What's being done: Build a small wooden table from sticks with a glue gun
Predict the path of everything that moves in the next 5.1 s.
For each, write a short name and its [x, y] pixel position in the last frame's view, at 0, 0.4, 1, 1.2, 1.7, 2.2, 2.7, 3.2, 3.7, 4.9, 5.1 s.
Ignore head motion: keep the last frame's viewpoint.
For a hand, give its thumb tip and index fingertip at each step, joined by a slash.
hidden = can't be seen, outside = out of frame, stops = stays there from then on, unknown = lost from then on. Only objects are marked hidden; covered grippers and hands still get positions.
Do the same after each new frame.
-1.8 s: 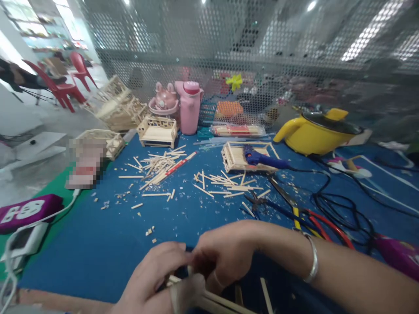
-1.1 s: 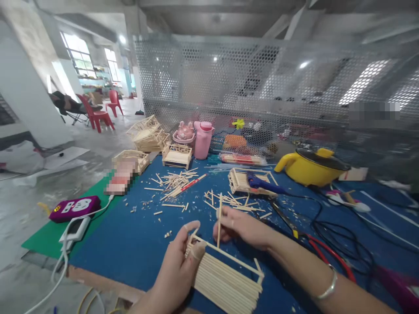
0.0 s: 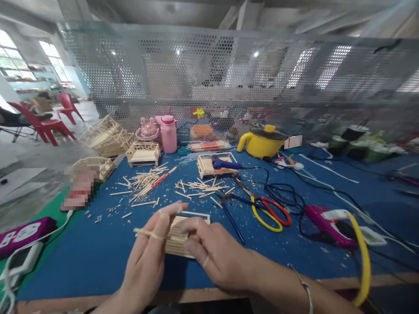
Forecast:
small slatted wooden stick table: [183, 235] [183, 235] [185, 235] [186, 232] [189, 230] [184, 219] [185, 217] [183, 217] [183, 216] [191, 230] [191, 230]
blue glue gun: [225, 164] [221, 163] [231, 158] [237, 160] [256, 200] [256, 240] [240, 239] [237, 238] [245, 227] [219, 165] [219, 165]
short wooden stick: [157, 235] [153, 236] [150, 236] [152, 227] [156, 214] [161, 237] [168, 264] [167, 263] [168, 263] [184, 236] [195, 229]
right hand: [188, 246]/[180, 235] [230, 167]/[223, 157] [230, 163]/[232, 159] [233, 167]/[235, 166] [251, 210]/[263, 227] [255, 250]/[241, 233] [242, 249]/[228, 232] [240, 246]/[227, 235] [245, 235]/[239, 242] [180, 226]/[184, 229] [194, 216]/[197, 215]

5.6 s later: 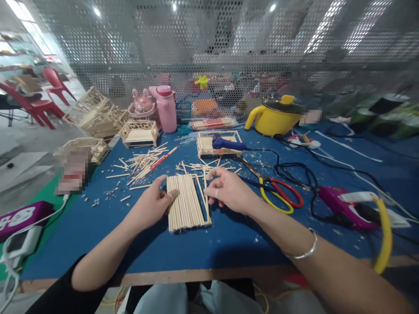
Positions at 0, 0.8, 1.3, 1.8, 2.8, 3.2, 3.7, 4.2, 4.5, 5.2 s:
small slatted wooden stick table: [187, 202] [187, 203] [187, 204] [187, 203] [186, 204] [186, 203] [186, 204] [186, 204] [183, 204] [176, 206]
short wooden stick: [206, 192] [204, 184] [197, 157] [196, 158] [199, 198] [199, 201] [199, 201] [199, 201] hidden hidden
right hand: [207, 193]/[207, 182] [203, 184]/[206, 176] [197, 156]/[200, 150] [196, 157]/[198, 150] [200, 196]/[201, 188] [199, 198]/[198, 188] [199, 196]/[199, 185] [197, 195]/[198, 184] [204, 173]/[205, 171] [220, 213]/[223, 204]

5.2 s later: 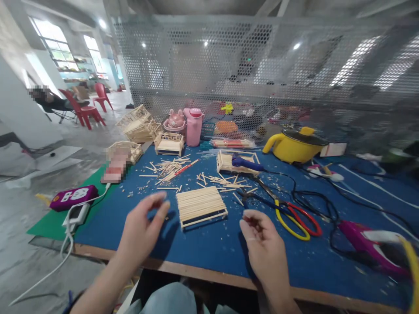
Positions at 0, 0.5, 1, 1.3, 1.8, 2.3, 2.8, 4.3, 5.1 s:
left hand: [169, 202]/[168, 193] [177, 223]/[177, 216] [176, 221]/[178, 213] [178, 220]/[178, 213] [180, 214]/[178, 216] [174, 215]/[166, 203] [180, 223]/[177, 205] [178, 227]/[178, 206] [180, 228]/[174, 205]
right hand: [238, 221]/[240, 214] [226, 220]/[225, 205] [223, 222]/[221, 207] [222, 223]/[223, 207] [223, 209]/[220, 214] [224, 210]/[220, 211] [223, 221]/[225, 201] [223, 223]/[221, 200] [250, 205]/[249, 201]

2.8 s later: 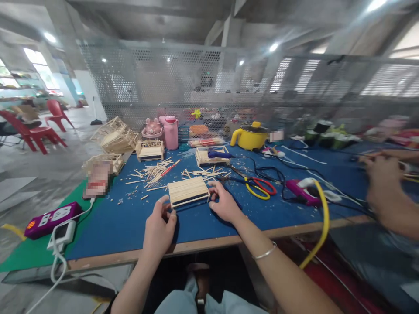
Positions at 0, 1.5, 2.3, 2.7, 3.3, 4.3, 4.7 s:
small slatted wooden stick table: [189, 192] [190, 195] [193, 195] [193, 195] [194, 198] [195, 196] [197, 196]
left hand: [175, 209]/[169, 197] [174, 213]/[171, 196] [176, 214]/[167, 198] [177, 209]/[166, 197] [180, 214]/[175, 207] [178, 212]/[176, 205] [179, 211]/[171, 202]
right hand: [209, 200]/[208, 184] [210, 202]/[205, 184] [227, 182]/[226, 180] [214, 205]/[214, 194] [219, 209]/[217, 197] [213, 205]/[211, 194] [212, 204]/[217, 189]

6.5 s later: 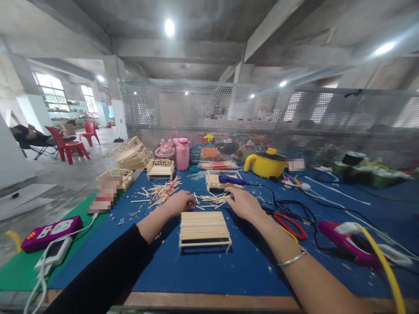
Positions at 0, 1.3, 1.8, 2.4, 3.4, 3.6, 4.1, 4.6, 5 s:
red printed plastic chopstick wrapper: [172, 186] [182, 166] [196, 176] [163, 171] [176, 187] [188, 179] stops
long wooden chopstick: hidden [182, 166] [204, 172] [178, 182] [204, 194] [207, 186] [238, 189] [198, 237] [203, 241]
long wooden chopstick: hidden [183, 166] [205, 174] [179, 182] [203, 194] [206, 186] [189, 193] hidden hidden
left hand: [192, 204]/[192, 203] [167, 182]/[171, 177] [185, 183]/[191, 178] [170, 169]/[171, 171] [173, 188]/[175, 177] [178, 186]/[179, 177] [186, 191]/[187, 192] [191, 227]/[186, 208] [189, 229]/[169, 200]
right hand: [227, 198]/[225, 192] [226, 193]/[231, 180] [217, 151]/[205, 154] [203, 176]/[205, 181] [226, 203]/[219, 202] [228, 199]/[221, 196] [245, 195]/[240, 188] [236, 265]/[223, 256] [237, 268]/[224, 261]

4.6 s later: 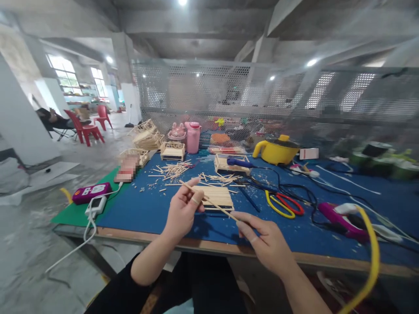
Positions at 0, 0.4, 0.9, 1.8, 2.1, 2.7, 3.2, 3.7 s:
long wooden chopstick: [209, 201] [214, 204] [279, 220] [254, 201] [245, 184] [224, 160] [220, 179] [221, 192]
left hand: [205, 190]/[200, 179] [203, 192]/[186, 172] [218, 223]/[222, 216] [193, 176]/[194, 179] [202, 184]/[201, 190] [197, 205]/[193, 190] [192, 209]/[187, 201] [199, 197]/[194, 196]
right hand: [239, 222]/[229, 217] [239, 225]/[229, 221] [237, 217]/[237, 218] [246, 217]/[244, 233] [236, 195]/[236, 204] [230, 179]/[236, 190] [233, 188]/[240, 199] [239, 195]/[233, 197]

